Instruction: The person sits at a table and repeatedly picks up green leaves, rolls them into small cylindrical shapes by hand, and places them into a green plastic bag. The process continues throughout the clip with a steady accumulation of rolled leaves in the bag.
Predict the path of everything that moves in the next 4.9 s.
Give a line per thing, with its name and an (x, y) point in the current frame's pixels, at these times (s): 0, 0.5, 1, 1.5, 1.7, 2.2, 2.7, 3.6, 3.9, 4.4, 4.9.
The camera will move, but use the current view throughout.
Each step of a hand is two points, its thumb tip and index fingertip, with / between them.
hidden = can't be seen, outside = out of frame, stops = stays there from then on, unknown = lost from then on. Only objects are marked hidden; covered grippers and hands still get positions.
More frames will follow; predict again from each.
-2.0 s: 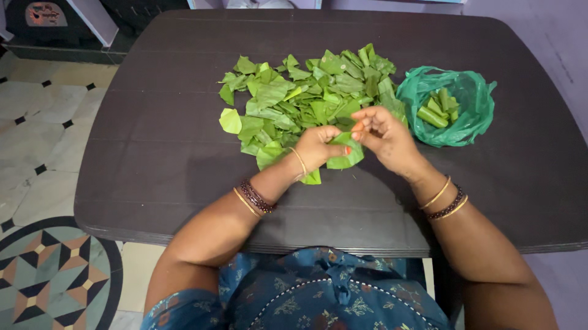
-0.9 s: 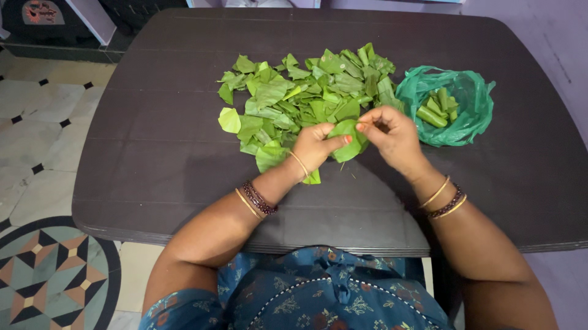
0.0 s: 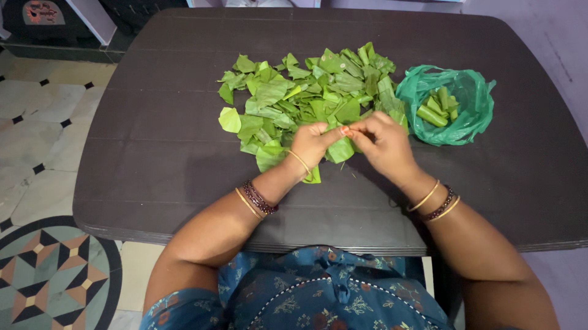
green leaf: (341, 148) (340, 144) (336, 146) (335, 146) (339, 146) (335, 143) (339, 142) (339, 138) (340, 138) (341, 136) (339, 128)
left hand: (343, 129)/(336, 143) (340, 126)/(333, 139) (337, 125)/(321, 140) (340, 127)/(340, 131) (343, 126)/(341, 131) (335, 126)/(337, 131) (340, 126)/(333, 139) (337, 127)/(338, 136) (339, 128)/(338, 139) (335, 129)/(337, 136) (331, 129)/(336, 133)

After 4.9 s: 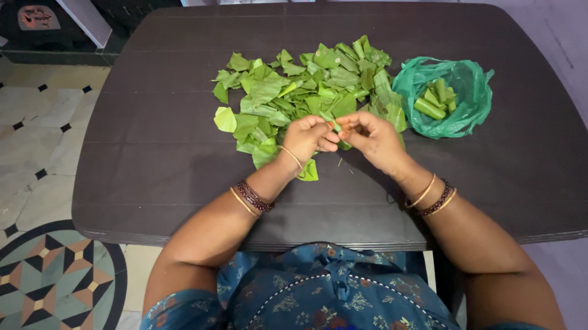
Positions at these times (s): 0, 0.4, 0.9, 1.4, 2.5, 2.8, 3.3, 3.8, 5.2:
green leaf: (334, 124) (397, 75) hidden hidden (449, 84) stops
green leaf: hidden hidden hidden hidden hidden (358, 105) (347, 106) (333, 117) (340, 131)
left hand: (326, 125)/(331, 128) (326, 121)/(329, 119) (325, 120)/(329, 118) (326, 121)/(330, 120) (325, 125)/(328, 119) (325, 124)/(329, 118) (325, 123)/(326, 113) (332, 128)/(329, 105) (342, 138)/(324, 90)
right hand: (342, 134)/(338, 123) (409, 95)/(409, 88) (449, 94)/(451, 89) (392, 117)/(393, 112) (383, 109)/(372, 98) (364, 108)/(361, 99) (354, 111)/(353, 97) (343, 131)/(344, 106) (346, 136)/(339, 122)

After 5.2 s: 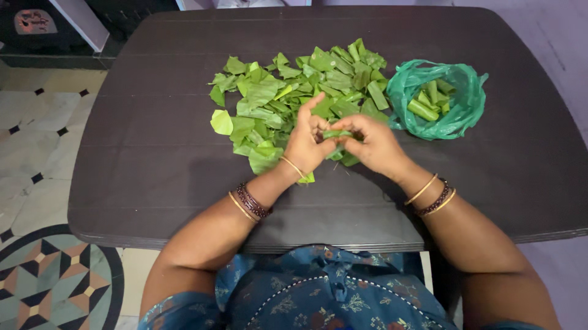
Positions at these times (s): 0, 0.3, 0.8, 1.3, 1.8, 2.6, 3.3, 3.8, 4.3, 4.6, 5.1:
green leaf: (337, 135) (338, 128) (343, 148) (334, 146) (335, 152) (334, 153) (337, 149) (330, 147) (333, 146) stops
left hand: (338, 142)/(321, 95) (337, 143)/(331, 109) (342, 147)/(342, 143) (328, 143)/(332, 143) (334, 128)/(324, 142) (336, 130)/(324, 142) (336, 130)/(336, 134) (329, 128)/(334, 126) (331, 128)/(332, 134) (335, 128)/(327, 143) (332, 130)/(328, 137)
right hand: (342, 140)/(336, 126) (346, 135)/(341, 108) (349, 129)/(349, 124) (343, 137)/(337, 129) (342, 137)/(341, 129) (339, 135)/(341, 132) (344, 129)/(341, 128) (339, 133)/(333, 131) (342, 135)/(340, 131) stops

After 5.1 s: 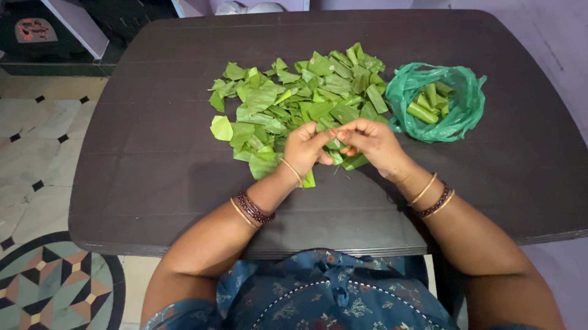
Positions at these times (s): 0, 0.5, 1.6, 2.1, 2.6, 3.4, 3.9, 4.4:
green leaf: (334, 143) (329, 135) (334, 127) (429, 88) (424, 91) (415, 94) stops
green leaf: hidden hidden hidden (370, 136) (370, 136) (352, 135) (339, 132) (335, 136)
left hand: (332, 131)/(328, 138) (329, 127)/(325, 140) (333, 129)/(339, 134) (331, 132)/(335, 127) (331, 133)/(335, 130) (330, 132)/(331, 126) (332, 133)/(332, 127) (331, 138)/(326, 119)
right hand: (343, 135)/(338, 135) (341, 138)/(338, 131) (342, 130)/(339, 126) (435, 85)/(435, 77) (435, 90)/(432, 86) (366, 127)/(364, 124) (346, 132)/(343, 134) (340, 138)/(340, 131)

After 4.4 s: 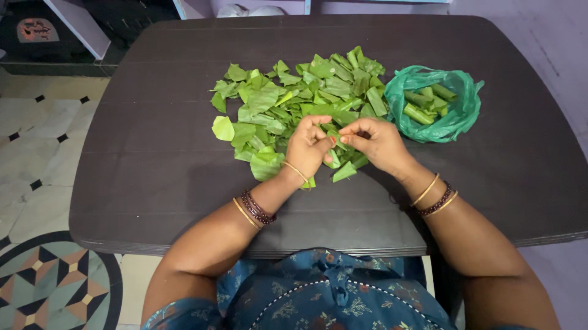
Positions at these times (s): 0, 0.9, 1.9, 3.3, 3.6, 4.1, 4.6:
left hand: (333, 140)/(329, 121) (327, 138)/(334, 130) (340, 142)/(342, 143) (334, 132)/(337, 140) (335, 134)/(336, 142) stops
right hand: (343, 140)/(343, 133) (342, 140)/(342, 134) (349, 131)/(350, 124) (345, 142)/(344, 133) stops

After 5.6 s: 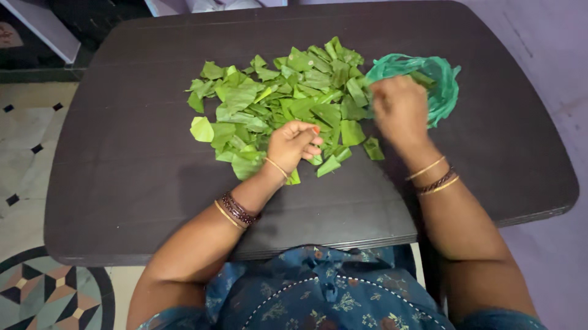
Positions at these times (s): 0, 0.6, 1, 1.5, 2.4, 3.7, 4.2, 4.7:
green leaf: (372, 90) (402, 88) stops
green leaf: (373, 148) (373, 148) (345, 136) (314, 138) (316, 143) (314, 146) stops
left hand: (311, 131)/(315, 131) (336, 180)/(339, 174) (327, 160)/(328, 132) (318, 141)/(317, 123) (315, 143)/(322, 138) (313, 132)/(311, 144) stops
right hand: (378, 98)/(376, 92) (376, 133)/(390, 126) (343, 135)/(346, 124) (334, 132)/(326, 127) (327, 135)/(322, 132) (324, 135)/(321, 134) stops

